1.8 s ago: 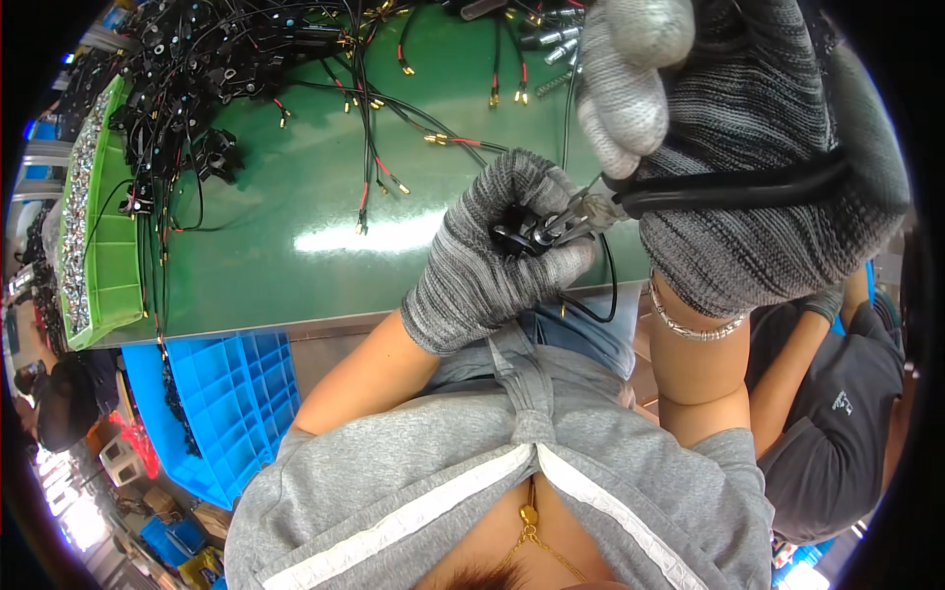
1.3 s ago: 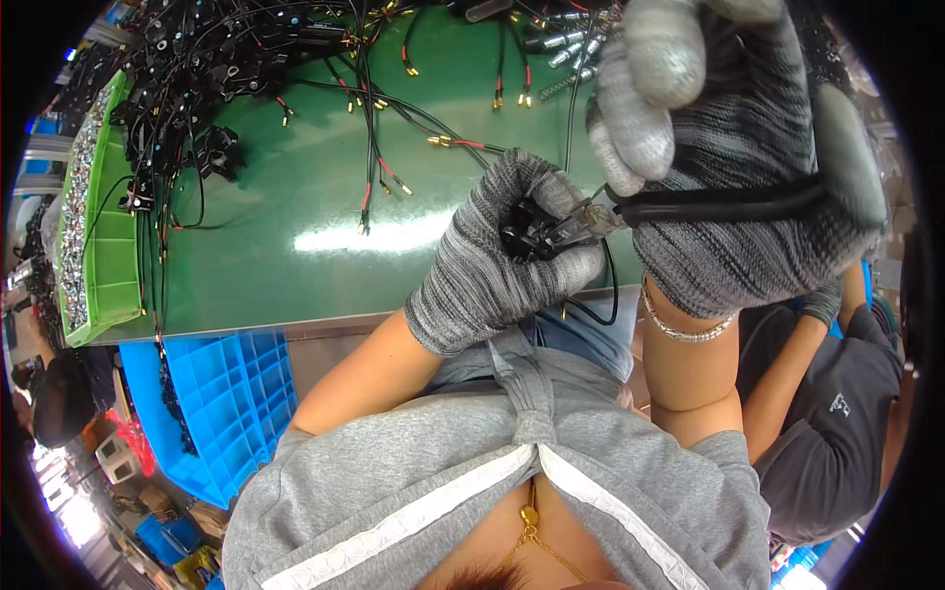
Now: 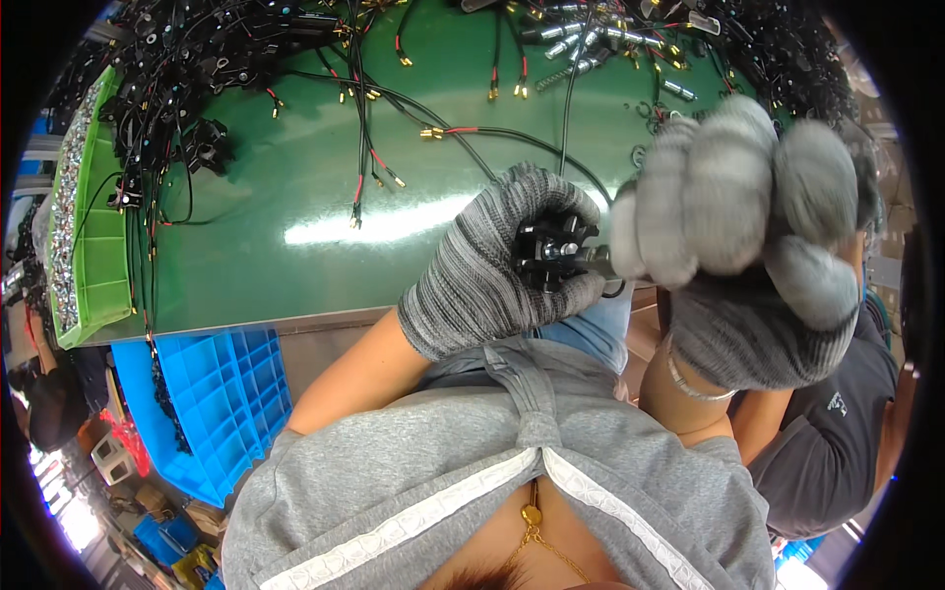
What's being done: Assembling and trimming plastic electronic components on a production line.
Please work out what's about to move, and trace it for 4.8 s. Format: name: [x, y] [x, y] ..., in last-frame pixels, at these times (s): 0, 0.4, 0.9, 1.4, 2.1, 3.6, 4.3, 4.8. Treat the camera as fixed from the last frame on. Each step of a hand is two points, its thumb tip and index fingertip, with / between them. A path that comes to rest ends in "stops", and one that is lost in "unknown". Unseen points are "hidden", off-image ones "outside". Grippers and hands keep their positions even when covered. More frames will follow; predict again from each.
black-handled pliers: [608, 261] [608, 269] [686, 298] [804, 224] hidden [691, 124] [676, 213] [667, 237]
black plastic housing with cable: [554, 248] [549, 248] [507, 239] [524, 243] [505, 223] [516, 236] [528, 244] [537, 255]
left hand: [595, 294]/[579, 218] [578, 286]/[574, 221] [558, 280]/[528, 195] [568, 286]/[555, 198] [552, 274]/[508, 172] [580, 315]/[519, 183] [579, 343]/[534, 189] [586, 358]/[552, 208]
right hand: [799, 317]/[813, 262] [827, 383]/[852, 310] [762, 246]/[688, 107] unknown

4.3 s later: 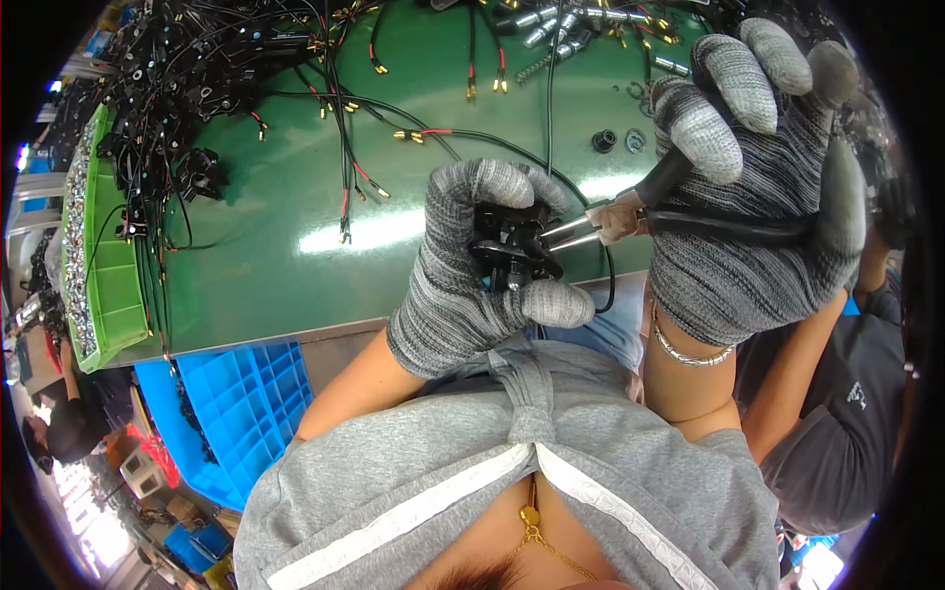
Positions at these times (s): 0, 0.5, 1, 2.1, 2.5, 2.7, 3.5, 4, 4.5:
black-handled pliers: [667, 204] [653, 234] [637, 228] [728, 188] [723, 190] [724, 194] hidden hidden [692, 180]
black plastic housing with cable: [202, 174] [202, 174] [202, 174] [202, 174] [202, 174] [208, 162] [145, 242] [606, 168] [562, 217]
left hand: [575, 349]/[515, 187] [586, 362]/[539, 206] [576, 294]/[522, 198] [156, 124]/[153, 115] [217, 152]/[202, 151] [249, 202]/[224, 132] [133, 280]/[183, 170] [425, 194]/[490, 110] [572, 276]/[534, 152]
right hand: [850, 164]/[823, 73] [888, 223]/[816, 54] [734, 275]/[745, 103] [794, 172]/[752, 111] [795, 174]/[748, 110] [795, 177]/[747, 115] [645, 27]/[636, 6] [723, 23]/outside [650, 217]/[669, 208]

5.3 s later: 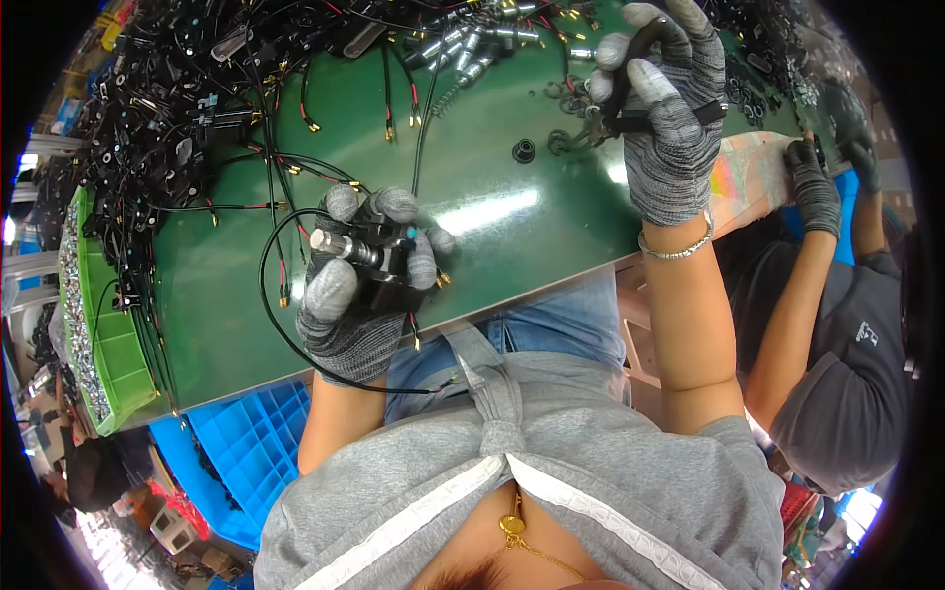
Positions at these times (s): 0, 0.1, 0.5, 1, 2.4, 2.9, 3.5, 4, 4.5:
black-handled pliers: [620, 111] [619, 111] [636, 116] [620, 109] [622, 120] [657, 130] [642, 145] [648, 150] [649, 157]
black plastic housing with cable: [384, 265] [390, 264] [396, 286] [436, 280] [426, 283] [443, 281] [446, 268] [445, 269] [438, 264]
silver metal pin: [337, 245] [343, 252] [363, 298] [369, 313] [381, 314] [393, 315] [396, 304] [400, 294] hidden
small black retaining ring: [560, 142] [560, 142] [560, 142] [560, 142] [569, 158] [610, 166] [589, 183] stops
left hand: [330, 288]/[344, 195] [349, 294]/[348, 190] [293, 344]/[368, 201] [306, 371]/[373, 222] [356, 354]/[378, 248] [382, 348]/[381, 252] [391, 328]/[386, 238] [393, 312]/[389, 237] [396, 310]/[387, 239]
right hand: [650, 68]/outside [645, 65]/outside [660, 77]/outside [635, 64]/outside [635, 71]/outside [674, 84]/[695, 5] [659, 109]/[684, 11] [681, 112]/[699, 18] [687, 129]/[718, 44]

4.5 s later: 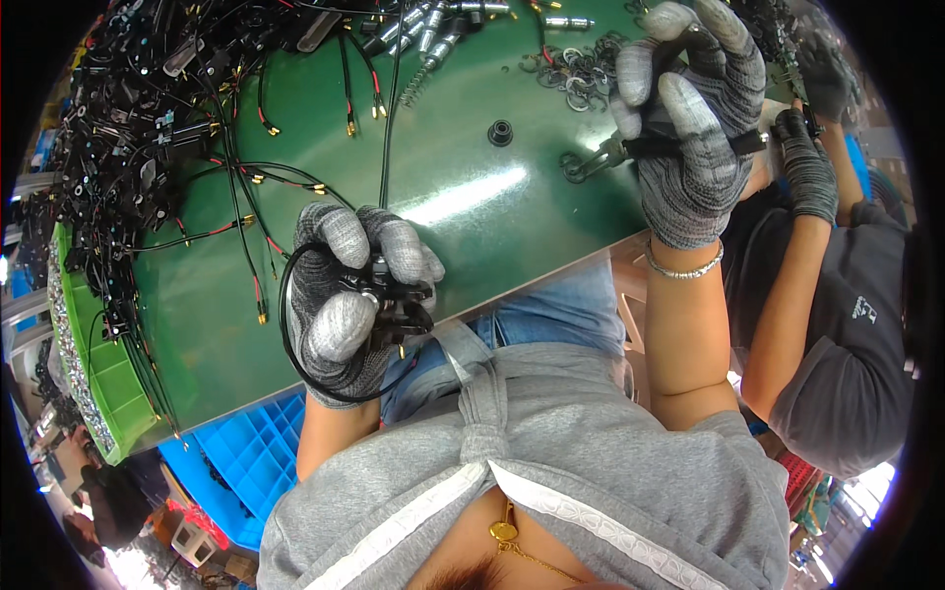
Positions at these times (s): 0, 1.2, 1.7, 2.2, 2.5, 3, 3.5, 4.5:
black-handled pliers: [642, 136] [633, 144] [614, 158] [592, 146] [587, 153] [597, 148] [583, 179] hidden
black plastic housing with cable: [390, 302] [402, 297] [413, 281] [401, 302] [402, 302] [402, 295] [413, 280] [431, 273]
silver metal pin: hidden hidden [407, 277] hidden hidden hidden hidden [442, 283]
small black retaining ring: [573, 170] [572, 184] [560, 195] [540, 190] [539, 192] [543, 187] [542, 205] hidden
left hand: [365, 334]/[353, 251] [387, 327]/[362, 242] [350, 286]/[382, 196] [406, 336]/[397, 236] [434, 348]/[400, 245] [433, 338]/[393, 241] [418, 299]/[385, 219] [414, 247]/[408, 194]
right hand: [687, 102]/[716, 5] [670, 107]/[680, 5] [774, 138]/outside [707, 106]/outside [701, 117]/outside [702, 106]/[612, 1] [740, 165]/[582, 46] outside

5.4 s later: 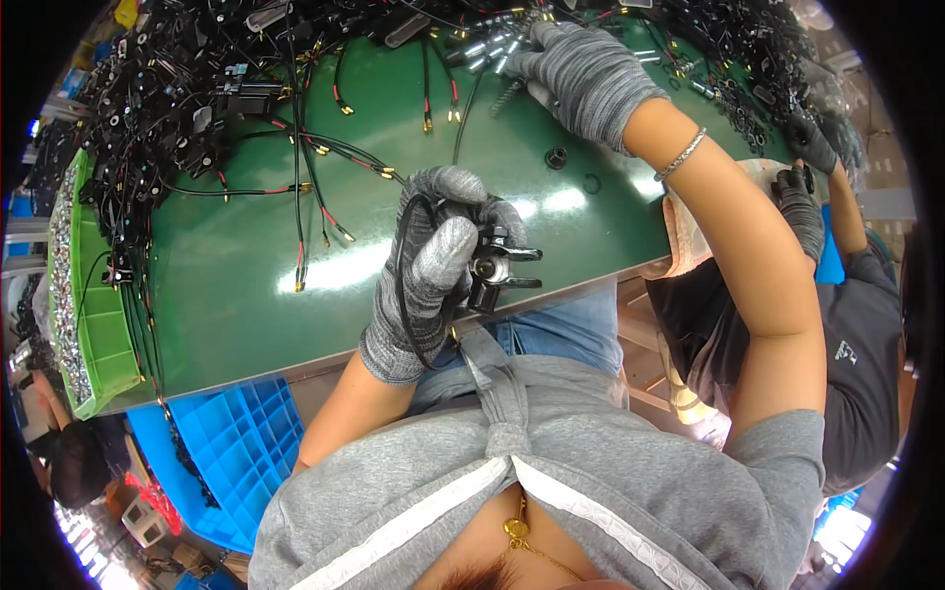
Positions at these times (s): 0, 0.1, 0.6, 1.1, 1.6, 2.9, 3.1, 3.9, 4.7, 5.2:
black-handled pliers: hidden hidden [719, 75] [695, 88] [686, 125] [544, 194] [510, 172] [768, 90] [610, 187] [570, 216]
black plastic housing with cable: [487, 265] [490, 264] [504, 255] [505, 252] [506, 257] [475, 246] [476, 250] [469, 253] [474, 243] [477, 224]
coil spring: [505, 97] [501, 90] [555, 244] hidden hidden hidden hidden hidden hidden hidden
left hand: [457, 227]/[477, 182] [462, 229]/[477, 185] [460, 214]/[482, 178] [569, 294]/[485, 169] [572, 293]/[504, 182] [535, 290]/[461, 187] [537, 288]/[453, 193] [503, 264]/[443, 190] [475, 240]/[441, 188] [501, 230]/[478, 183]
right hand: [537, 79]/[520, 59] [538, 80]/[519, 57] [609, 182]/[584, 162] [580, 194]/[566, 176] [550, 222]/[533, 198] [722, 177]/[634, 23] [677, 166]/[560, 33] [810, 68]/[784, 1] [559, 179]/[551, 148] [529, 244]/[522, 213]

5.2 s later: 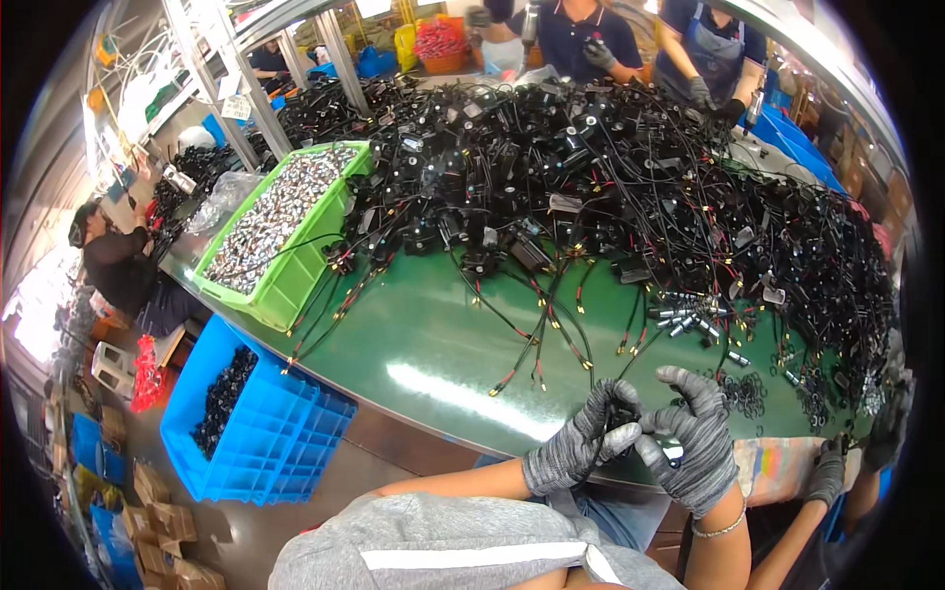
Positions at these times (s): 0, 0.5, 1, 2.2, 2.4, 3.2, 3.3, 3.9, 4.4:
black-handled pliers: [672, 438] [704, 413] [693, 431] [691, 455] [772, 452] [726, 457] stops
black plastic housing with cable: [617, 423] [621, 430] [615, 442] [624, 448] [609, 435] hidden hidden hidden hidden
black plastic housing with cable: hidden hidden hidden [616, 326] [616, 326] [616, 326] [619, 322] [632, 358] [551, 85]
left hand: [629, 433]/[630, 400] [623, 424]/[623, 395] [618, 414]/[622, 396] [626, 421]/[631, 415] [605, 401]/[615, 389] [625, 295]/[621, 262] [608, 327]/[613, 289] [593, 312]/[613, 319] [510, 66]/[536, 66]
right hand: [643, 445]/[650, 426] [691, 425]/[731, 371] [777, 398]/[787, 337] [748, 501]/[776, 398] [823, 479]/[842, 405] [780, 449]/[779, 405] stops

